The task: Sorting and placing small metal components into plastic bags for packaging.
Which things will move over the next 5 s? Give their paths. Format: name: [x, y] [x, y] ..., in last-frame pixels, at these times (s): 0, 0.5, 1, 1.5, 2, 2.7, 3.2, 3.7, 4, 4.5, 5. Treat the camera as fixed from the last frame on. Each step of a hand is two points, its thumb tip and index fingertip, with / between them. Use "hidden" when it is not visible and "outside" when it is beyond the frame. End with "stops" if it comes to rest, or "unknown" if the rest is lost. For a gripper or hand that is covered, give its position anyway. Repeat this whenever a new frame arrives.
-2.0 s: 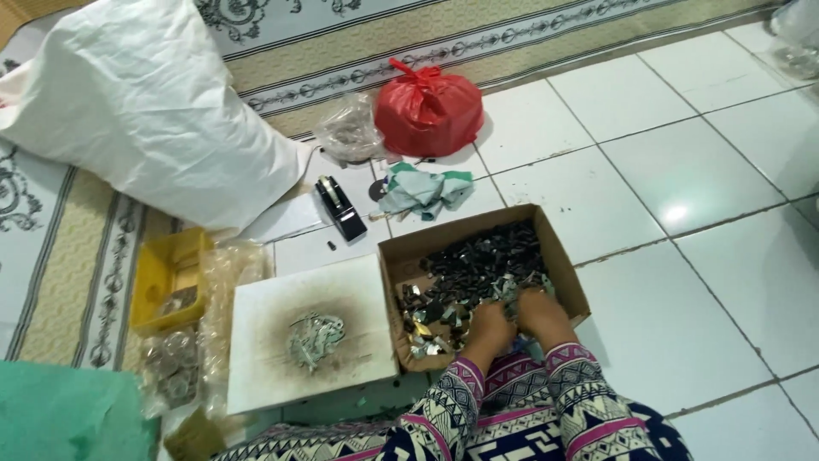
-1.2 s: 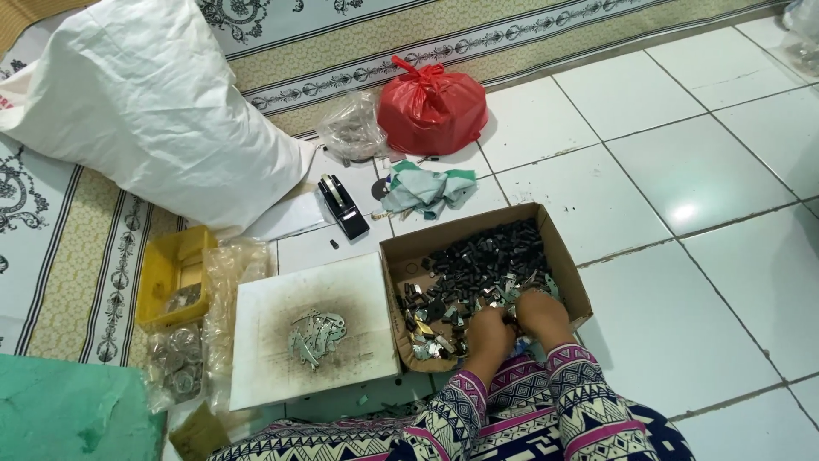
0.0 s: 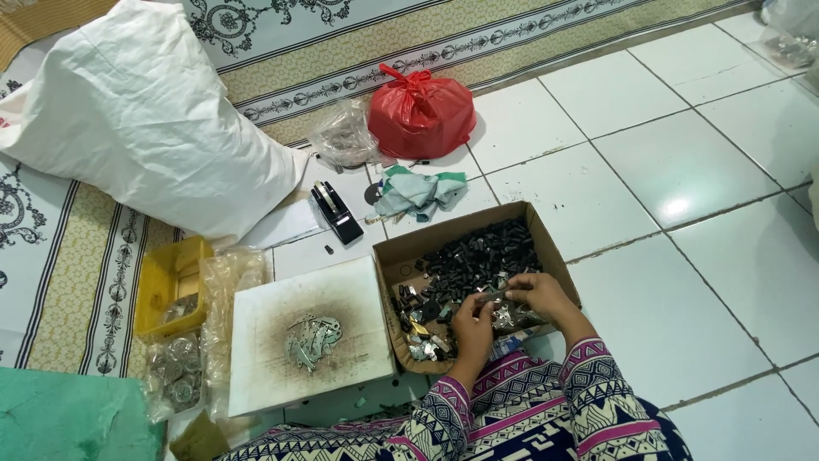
bunch of flat silver metal pieces: [495, 297] [495, 295] [457, 297] [326, 340] stops
bunch of flat silver metal pieces: hidden hidden hidden hidden hidden hidden hidden [497, 310] [496, 304] [480, 301] [371, 344]
left hand: [490, 304]/[488, 295] [483, 298]/[482, 291] [446, 299]/[442, 293] [317, 360]/[316, 350] [293, 349]/[287, 333] [485, 312]/[490, 304] [496, 334]/[491, 326] [492, 324]/[491, 328] [490, 316]/[493, 315] [470, 296]/[470, 292] [351, 347]/[352, 341]
right hand: [506, 298]/[507, 288] [510, 291]/[509, 279] [467, 297]/[471, 280] [343, 341]/[341, 330] [415, 306]/[405, 291] [531, 309]/[528, 313] [521, 313]/[521, 321] [518, 314]/[517, 323] [511, 315]/[508, 312] [490, 297]/[487, 291] [371, 344]/[372, 333]

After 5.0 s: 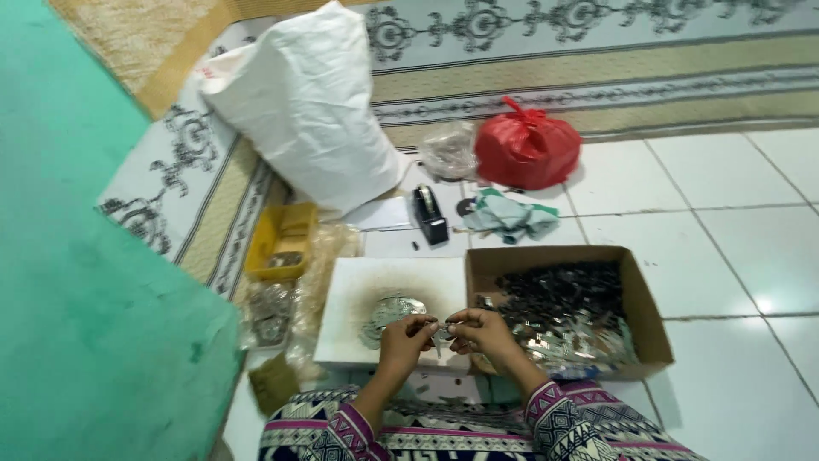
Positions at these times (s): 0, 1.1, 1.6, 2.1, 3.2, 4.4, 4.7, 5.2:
bunch of flat silver metal pieces: [442, 334] [409, 311] [403, 315] [403, 315] [403, 315] hidden hidden hidden
bunch of flat silver metal pieces: hidden hidden hidden [565, 342] [569, 342] [397, 311] [403, 314] [403, 314]
left hand: [435, 327]/[434, 322] [423, 321]/[423, 310] [559, 339]/[564, 334] [553, 367]/[561, 356] [568, 344]/[562, 338] [389, 317]/[386, 313] [375, 324]/[374, 317] [462, 322]/[469, 313]
right hand: [452, 330]/[451, 322] [590, 332]/[586, 318] [593, 341]/[585, 331] [589, 353]/[589, 359] [576, 339]/[573, 333] [399, 308]/[404, 296] [436, 304]/[432, 294] [607, 334]/[604, 325]

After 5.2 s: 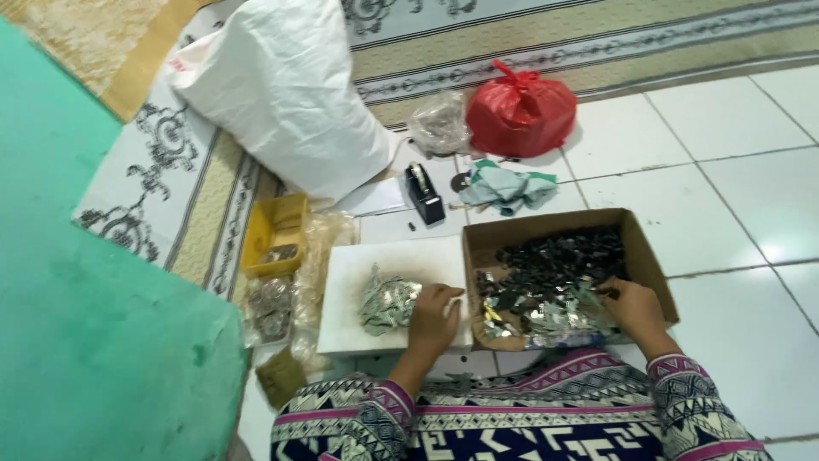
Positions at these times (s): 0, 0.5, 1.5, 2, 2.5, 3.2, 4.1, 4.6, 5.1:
bunch of flat silver metal pieces: hidden hidden [578, 316] [574, 306] [555, 302] [402, 301] [400, 304] [400, 304] hidden
left hand: [455, 304]/[461, 294] [560, 324]/[561, 318] [572, 330]/[570, 328] [562, 308]/[564, 308] [547, 297]/[543, 292] [391, 311]/[386, 300] [478, 316]/[484, 306] [566, 328]/[577, 317] [564, 335]/[564, 329]
right hand: [604, 300]/[601, 292] [595, 319]/[597, 318] [590, 317]/[587, 314] [585, 300]/[586, 289] [566, 297]/[570, 290] [407, 311]/[412, 295] [591, 311]/[592, 303] [600, 319]/[596, 325] [600, 314]/[595, 322]

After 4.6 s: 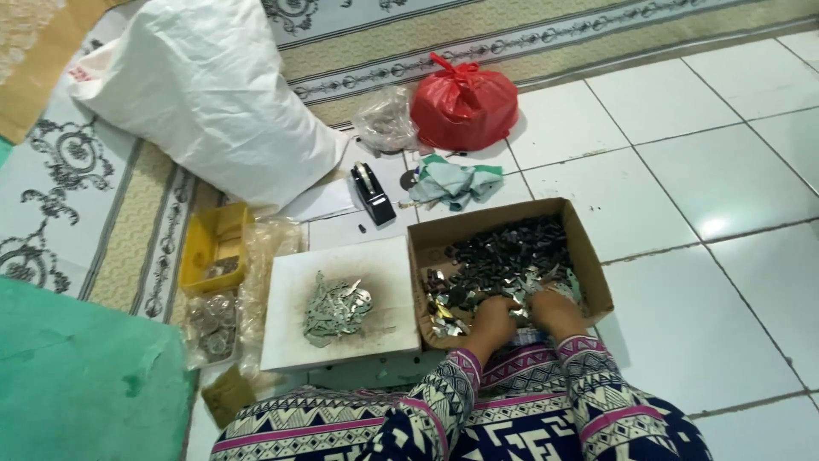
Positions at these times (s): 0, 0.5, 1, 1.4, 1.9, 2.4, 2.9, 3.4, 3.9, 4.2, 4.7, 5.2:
bunch of flat silver metal pieces: hidden hidden [522, 302] [517, 293] [519, 295] [519, 295] [521, 292] [494, 293] [337, 308] [325, 302] [302, 297] [302, 297]
left hand: [510, 319]/[520, 308] [510, 325]/[512, 319] [517, 313]/[512, 310] [508, 295]/[505, 293] [509, 296]/[497, 287] [512, 296]/[504, 295] [518, 289]/[511, 285] [486, 288]/[477, 283] [346, 303]/[344, 302] [322, 299]/[320, 296] [271, 307]/[264, 302] [238, 300]/[245, 303]
right hand: [540, 309]/[538, 314] [539, 304]/[536, 312] [524, 301]/[522, 295] [527, 288]/[528, 282] [525, 292]/[528, 283] [525, 290]/[528, 280] [526, 288]/[529, 278] [496, 282]/[498, 271] [354, 301]/[357, 284] [347, 293]/[345, 280] [317, 298]/[312, 285] [257, 299]/[247, 289]

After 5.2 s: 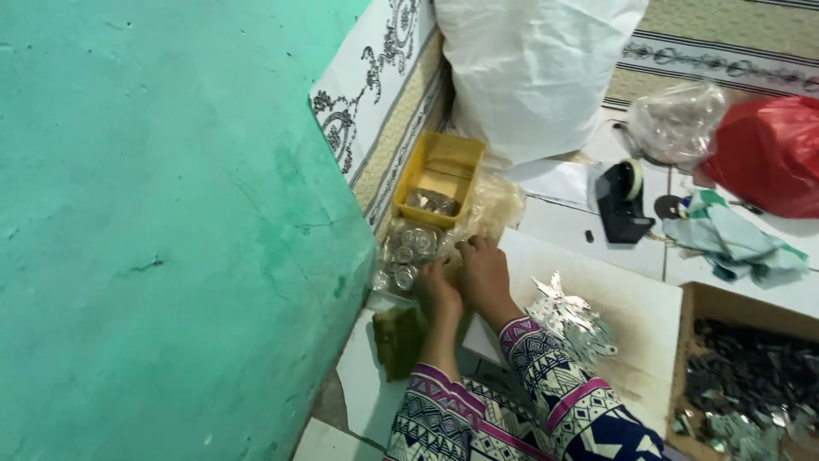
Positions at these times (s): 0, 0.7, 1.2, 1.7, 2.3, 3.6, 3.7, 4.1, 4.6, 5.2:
small clear plastic bag: [468, 234] [467, 229] [480, 229] [567, 316] outside [626, 420] [619, 408] [600, 332] [545, 324] [523, 325]
left hand: [442, 251]/[439, 255] [454, 269]/[454, 255] [439, 243]/[450, 237] [563, 334]/[570, 315] outside/[646, 426] [593, 436]/[601, 405] [576, 418]/[589, 379] [581, 362]/[578, 319] [520, 327]/[515, 299] [504, 336]/[523, 328]
right hand: [465, 264]/[458, 247] [461, 253]/[464, 243] [470, 274]/[460, 252] [603, 355]/[603, 335] outside/[673, 417] [641, 456]/[647, 393] [637, 449]/[638, 383] [610, 371]/[624, 309] [548, 349]/[563, 294] [540, 335]/[550, 299]

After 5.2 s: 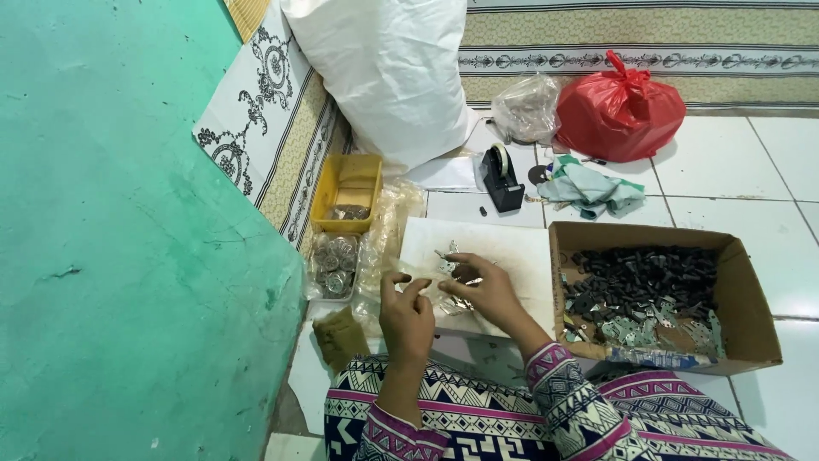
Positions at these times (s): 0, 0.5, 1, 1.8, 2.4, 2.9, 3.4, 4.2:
small clear plastic bag: [429, 284] [444, 277] [451, 274] [449, 273] [445, 275] [441, 271] [440, 268] [433, 268]
flat metal piece: hidden hidden [482, 276] [489, 250] [452, 260] [447, 260] hidden hidden
left hand: [414, 298]/[428, 287] [438, 291]/[444, 273] [449, 288]/[452, 271] [452, 283]/[445, 261] [447, 280]/[440, 259] [451, 284]/[440, 256] [449, 280]/[433, 256] [435, 283]/[424, 253]
right hand: [444, 288]/[447, 257] [475, 309]/[470, 277] [490, 287]/[484, 278] [483, 258]/[480, 245] [453, 269]/[455, 261] [446, 265]/[449, 260] [448, 262]/[445, 245] [464, 300]/[468, 265]

